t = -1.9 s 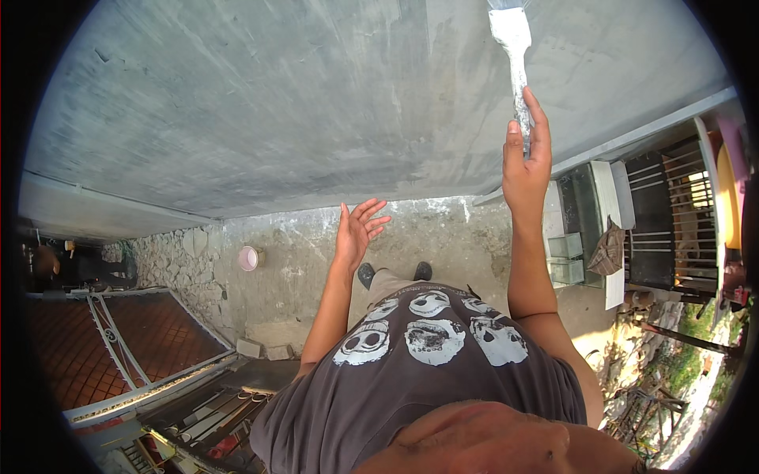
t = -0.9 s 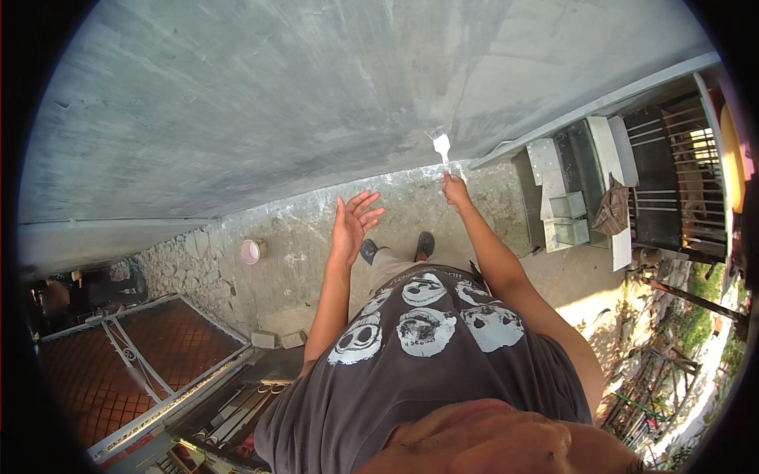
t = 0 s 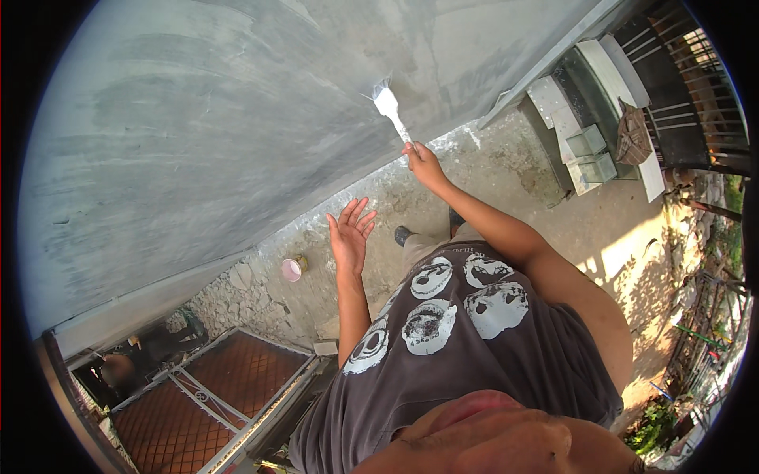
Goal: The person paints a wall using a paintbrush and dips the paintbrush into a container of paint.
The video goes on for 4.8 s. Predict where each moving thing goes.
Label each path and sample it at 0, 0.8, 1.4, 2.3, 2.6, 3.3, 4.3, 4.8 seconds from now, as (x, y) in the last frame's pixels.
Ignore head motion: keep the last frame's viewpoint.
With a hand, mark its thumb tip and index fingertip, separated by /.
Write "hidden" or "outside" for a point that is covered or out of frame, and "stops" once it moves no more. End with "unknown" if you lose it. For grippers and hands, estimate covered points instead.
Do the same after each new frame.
white paintbrush: (391, 113) (392, 93) (418, 52) (427, 60) (441, 106) (450, 113) (446, 65) (441, 101)
right hand: (412, 145)/(409, 156) (420, 139)/(413, 143) (444, 109)/(428, 117) (450, 107)/(440, 122) (459, 122)/(449, 138) (460, 120)/(450, 129) (464, 110)/(453, 118) (460, 130)/(453, 139)

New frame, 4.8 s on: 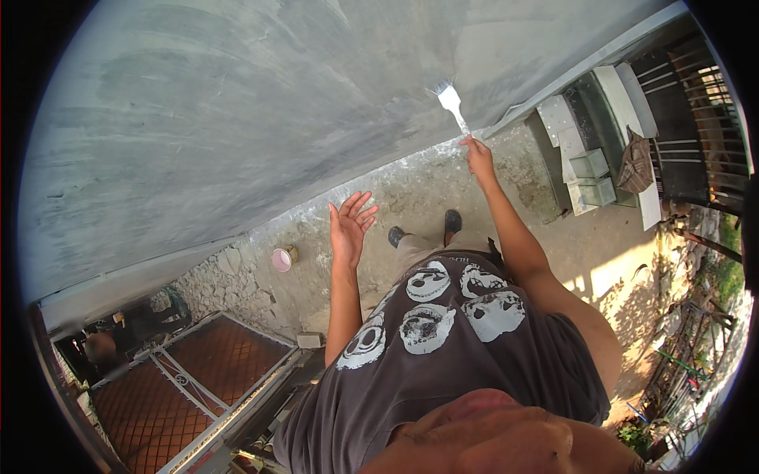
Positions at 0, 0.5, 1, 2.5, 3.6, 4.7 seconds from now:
white paintbrush: (454, 109) (443, 121) (453, 137) (416, 131) (368, 104) (370, 103)
left hand: (330, 204)/(361, 193) (324, 200)/(354, 192) (325, 194)/(356, 187) (322, 223)/(353, 211) (280, 242)/(308, 226) (256, 254)/(282, 239)
right hand: (469, 140)/(462, 148) (451, 143)/(446, 152) (452, 150)/(447, 162) (423, 155)/(420, 169) (391, 143)/(386, 160) (389, 136)/(382, 149)

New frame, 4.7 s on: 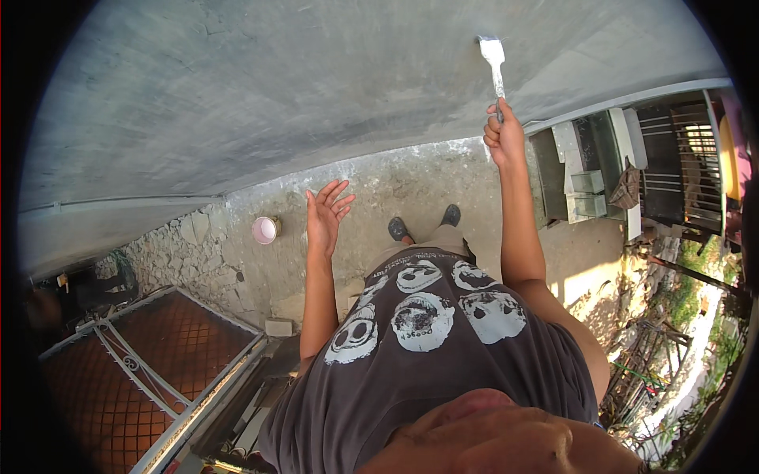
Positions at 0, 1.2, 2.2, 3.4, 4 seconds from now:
white paintbrush: (496, 71) (389, 118) (486, 140) (308, 222) (349, 233)
left hand: (307, 190)/(338, 181) (289, 211)/(319, 199) (286, 200)/(311, 185) (315, 219)/(330, 200) (387, 212)/(395, 203)
right hand: (502, 104)/(491, 113) (400, 152)/(392, 162) (478, 153)/(481, 161) (348, 216)/(355, 217) (406, 232)/(395, 218)

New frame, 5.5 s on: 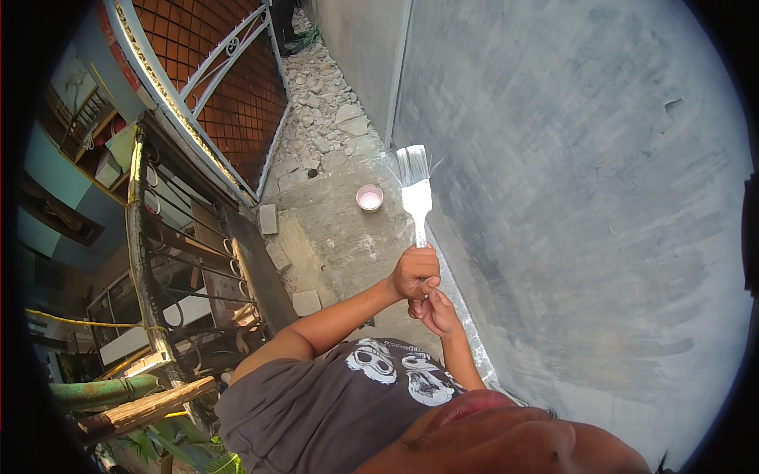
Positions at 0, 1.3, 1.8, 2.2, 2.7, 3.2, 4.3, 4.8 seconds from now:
white paintbrush: (419, 213) (409, 148) (414, 152) (370, 137) (344, 119) (346, 117) (364, 146) (369, 215)
left hand: (440, 281)/(429, 282) (462, 188)/(452, 196) (434, 167)/(434, 188) (394, 143)/(396, 161) (357, 131)/(365, 143) (349, 127)/(362, 146) (378, 142)/(389, 162) (340, 178)/(350, 194)
right hand: (438, 287)/(416, 296) (440, 204)/(437, 207) (440, 201)/(434, 216) (399, 181)/(411, 185) (370, 159)/(366, 174) (371, 153)/(361, 164) (378, 174)/(371, 183) (377, 223)/(377, 234)

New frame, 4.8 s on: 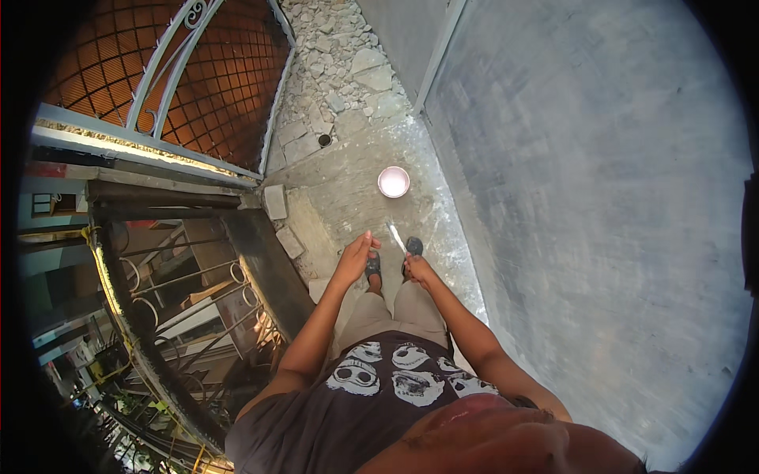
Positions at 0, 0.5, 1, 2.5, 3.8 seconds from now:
white paintbrush: (397, 239) (399, 198) (397, 183) (404, 189) (403, 191)
left hand: (366, 232)/(378, 244) (379, 317)/(376, 321) (384, 313)/(388, 319) (389, 305)/(392, 310) (389, 306)/(393, 312)
right hand: (406, 252)/(405, 264) (406, 210)/(413, 214) (402, 193)/(408, 193) (413, 199)/(415, 197) (416, 198)/(415, 199)

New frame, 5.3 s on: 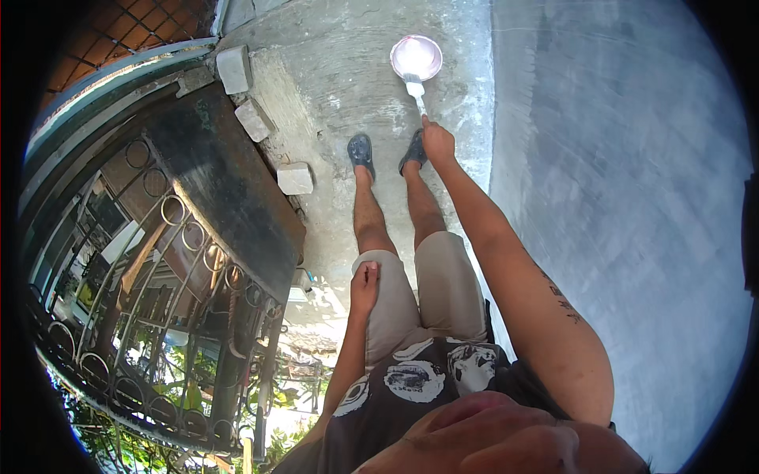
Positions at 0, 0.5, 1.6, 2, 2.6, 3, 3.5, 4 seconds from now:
white paintbrush: (417, 96) (435, 85) (426, 77) (415, 92) (424, 94) (433, 93) (475, 201) (438, 234)
left hand: (374, 264)/(378, 267) (375, 264)/(378, 267) (374, 262)/(377, 265) (373, 262)/(376, 266) (369, 264)/(373, 267) (359, 261)/(361, 264) (349, 235)/(349, 233) (419, 320)/(422, 311)
right hand: (423, 131)/(426, 118) (446, 111)/(449, 100) (433, 110)/(437, 96) (415, 125)/(418, 112) (441, 114)/(443, 107) (444, 118)/(438, 125) (462, 257)/(449, 247) (428, 266)/(417, 263)

